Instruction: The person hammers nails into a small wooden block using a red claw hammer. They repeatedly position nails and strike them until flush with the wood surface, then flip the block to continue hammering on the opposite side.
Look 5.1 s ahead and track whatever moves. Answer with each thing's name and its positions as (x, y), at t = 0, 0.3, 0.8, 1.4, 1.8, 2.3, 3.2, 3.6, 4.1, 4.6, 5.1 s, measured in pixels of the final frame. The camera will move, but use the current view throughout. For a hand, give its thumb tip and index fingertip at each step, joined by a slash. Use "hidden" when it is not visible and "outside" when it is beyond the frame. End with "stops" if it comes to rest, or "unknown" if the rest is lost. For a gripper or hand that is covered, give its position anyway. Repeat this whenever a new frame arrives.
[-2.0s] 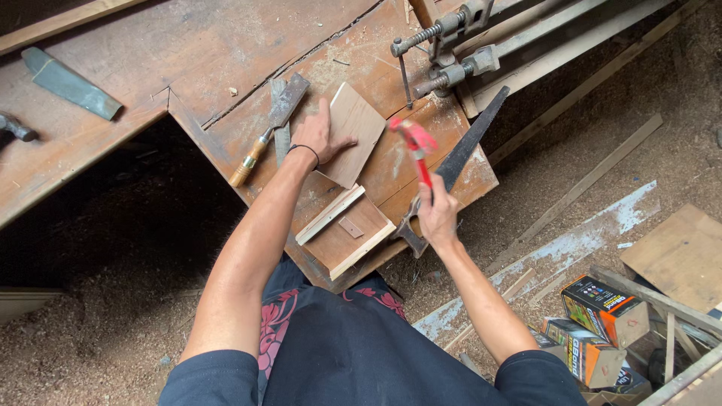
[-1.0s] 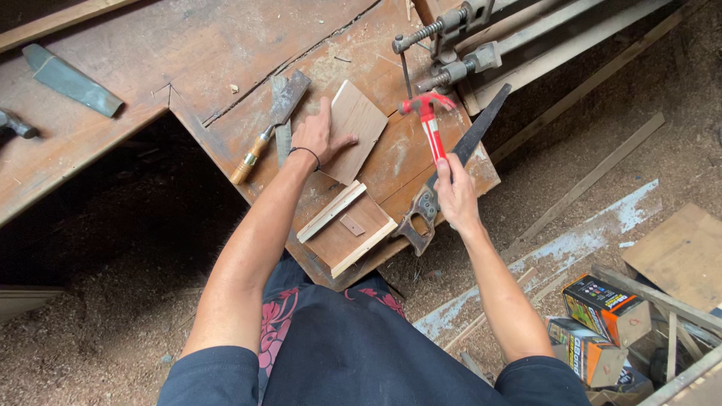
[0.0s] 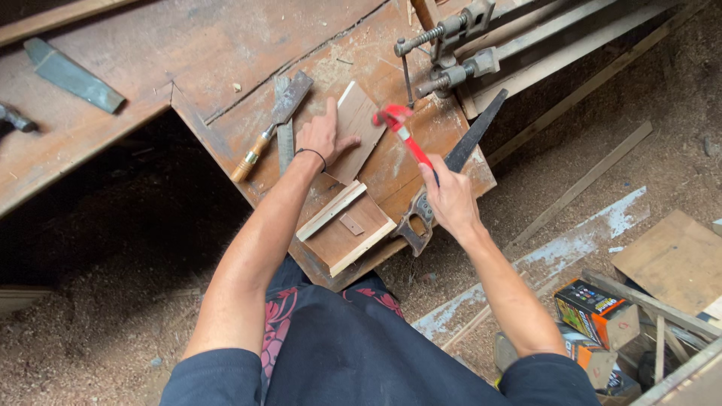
red claw hammer: (415, 150) (409, 159) (398, 189) (402, 189) (413, 171) (408, 168) (423, 156) (427, 158) (420, 150) (408, 172) (410, 171)
left hand: (361, 140)/(332, 106) (359, 138)/(332, 106) (357, 128)/(338, 100) (359, 134)/(339, 103) (359, 130)/(344, 103) (363, 132)/(349, 107) (359, 140)/(346, 119) stops
right hand: (424, 166)/(422, 158) (414, 170)/(418, 160) (409, 204)/(408, 180) (408, 204)/(409, 185) (420, 187)/(418, 175) (413, 184)/(413, 172) (431, 166)/(418, 173) (437, 169)/(425, 179) (431, 166)/(422, 177) (417, 187)/(415, 181) (418, 189)/(418, 176)

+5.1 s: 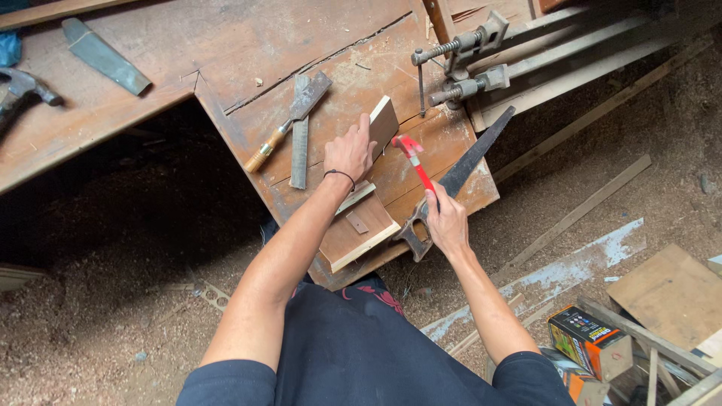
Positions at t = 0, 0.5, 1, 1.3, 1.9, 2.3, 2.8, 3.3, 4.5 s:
red claw hammer: (422, 175) (406, 195) (418, 179) (422, 187) (413, 133) (389, 132) (386, 133) (409, 131) (412, 178)
left hand: (374, 143)/(362, 124) (375, 143)/(362, 124) (374, 143)/(363, 123) (374, 143)/(362, 121) (373, 142)/(361, 122) (373, 143)/(362, 122) (373, 143)/(362, 124) (375, 142)/(365, 119) (370, 157)/(381, 126)
right hand: (429, 193)/(428, 181) (416, 207)/(418, 189) (425, 193)/(428, 177) (423, 200)/(428, 203) (382, 154)/(398, 148) (381, 155)/(391, 148) (390, 150)/(397, 144) (391, 151)/(404, 149) (408, 190)/(413, 193)

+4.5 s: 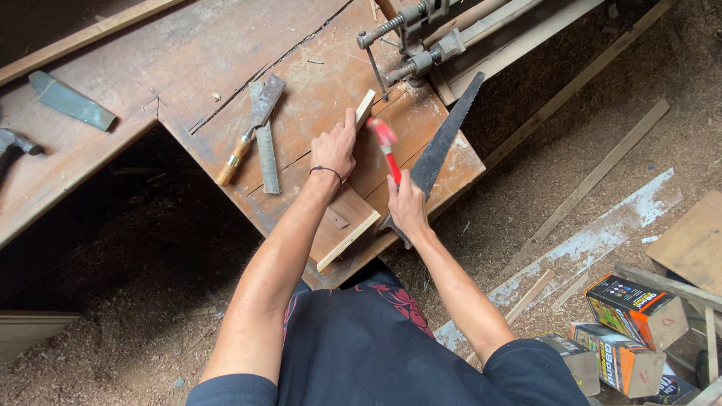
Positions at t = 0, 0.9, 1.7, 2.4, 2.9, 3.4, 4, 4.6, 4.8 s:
red claw hammer: (391, 164) (394, 153) (396, 162) (412, 153) (389, 150) (382, 138) (407, 162) (401, 166) (401, 155)
flat square wooden block: (352, 127) (353, 125) (330, 125) (332, 120) stops
left hand: (346, 152)/(348, 119) (345, 152)/(349, 116) (333, 145)/(306, 103) (351, 150)/(333, 104) stops
right hand: (390, 176)/(397, 179) (389, 169)/(393, 174) (398, 175)/(399, 182) (410, 164)/(401, 177) (395, 163)/(398, 164) (389, 148)/(401, 146) (412, 166)/(422, 162) (407, 169)/(421, 163) (411, 158)/(422, 154)

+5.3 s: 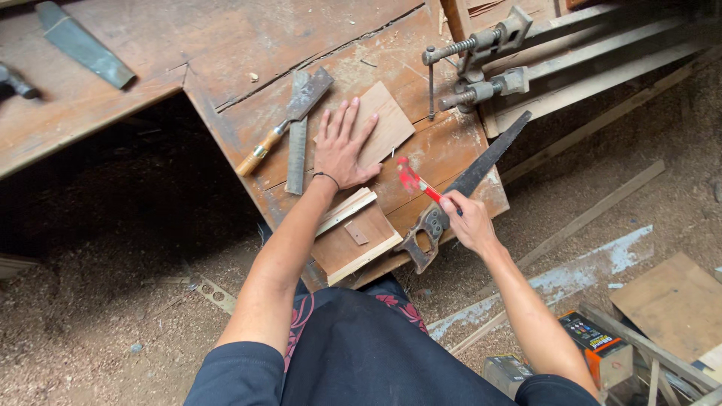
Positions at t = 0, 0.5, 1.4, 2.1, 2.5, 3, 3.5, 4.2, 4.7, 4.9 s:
red claw hammer: (431, 193) (433, 192) (465, 220) (423, 279) (417, 290) (386, 303) (378, 319) (386, 309) (404, 307) (398, 300)
flat square wooden block: (370, 127) (373, 129) (388, 225) (352, 273) (345, 275) (312, 261) (316, 265) (319, 241) (336, 285) (339, 277)
left hand: (382, 168)/(376, 113) (373, 175)/(354, 110) (336, 200)/(356, 191) (332, 250)/(347, 244) (325, 291)/(336, 263) (300, 257)/(305, 231) (300, 264)/(309, 243) (289, 221)/(291, 225) (314, 294)/(321, 276) (321, 287)/(325, 266)
right hand: (442, 199)/(443, 199) (421, 204)/(425, 209) (418, 238)/(440, 231) (383, 282)/(401, 279) (369, 288)/(397, 287) (371, 323)/(390, 314) (364, 331)/(365, 322) (365, 318)/(368, 318) (362, 305)/(383, 304) (375, 296)/(381, 295)

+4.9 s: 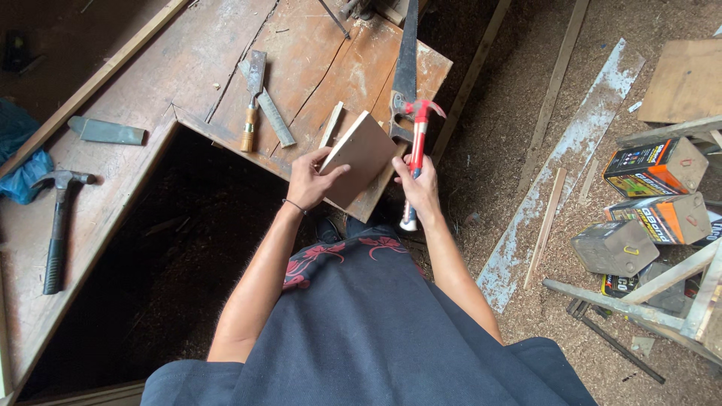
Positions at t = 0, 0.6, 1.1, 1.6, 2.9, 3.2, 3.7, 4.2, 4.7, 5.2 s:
red claw hammer: (416, 151) (385, 124) (335, 56) (325, 55) (354, 36) (366, 38) (370, 44) (366, 58) (387, 52) (374, 51)
flat square wooden block: (358, 159) (305, 108) (297, 87) (300, 92) (312, 92) (325, 96) (332, 104) (332, 113) (332, 93) (326, 82)
left hand: (346, 167)/(340, 154) (297, 106)/(304, 97) (301, 90)/(313, 85) (304, 95)/(314, 88) (309, 108)/(308, 94) (321, 115)/(321, 98) (323, 131)/(324, 110) (319, 138)/(320, 117) (326, 108)/(315, 99) (318, 103)/(314, 95)
right hand: (396, 158)/(404, 160) (378, 132)/(384, 131) (324, 82)/(340, 76) (331, 83)/(335, 73) (344, 84)/(355, 60) (350, 80)/(363, 63) (354, 89)/(366, 69) (353, 101)/(364, 87) (369, 74)/(372, 75) (365, 64)/(361, 70)

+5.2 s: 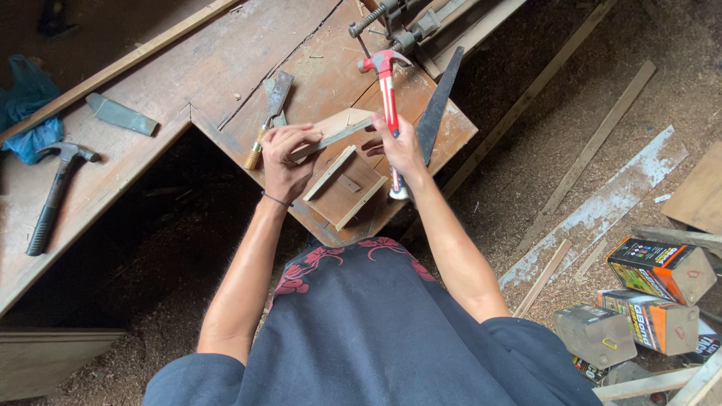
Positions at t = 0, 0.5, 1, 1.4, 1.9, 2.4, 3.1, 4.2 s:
red claw hammer: (389, 108) (364, 114) (376, 117) (381, 121) (378, 113) (387, 111) (366, 114) (360, 107)
flat square wooden block: (333, 132) (307, 123) (315, 116) (315, 114) (314, 109) (318, 107) (316, 111) (317, 118)
left hand: (320, 149)/(317, 142) (303, 143)/(303, 135) (329, 152)/(322, 123) (333, 143)/(316, 104) (335, 132)/(316, 100) (336, 134)/(317, 101) (336, 139)/(317, 103) (340, 143)/(320, 105)
right hand: (378, 120)/(373, 122) (358, 122)/(361, 126) (373, 123)/(375, 112) (379, 126)/(378, 115) (376, 120)/(372, 100) (388, 121)/(390, 110) (371, 120)/(365, 118) (370, 116)/(360, 107)

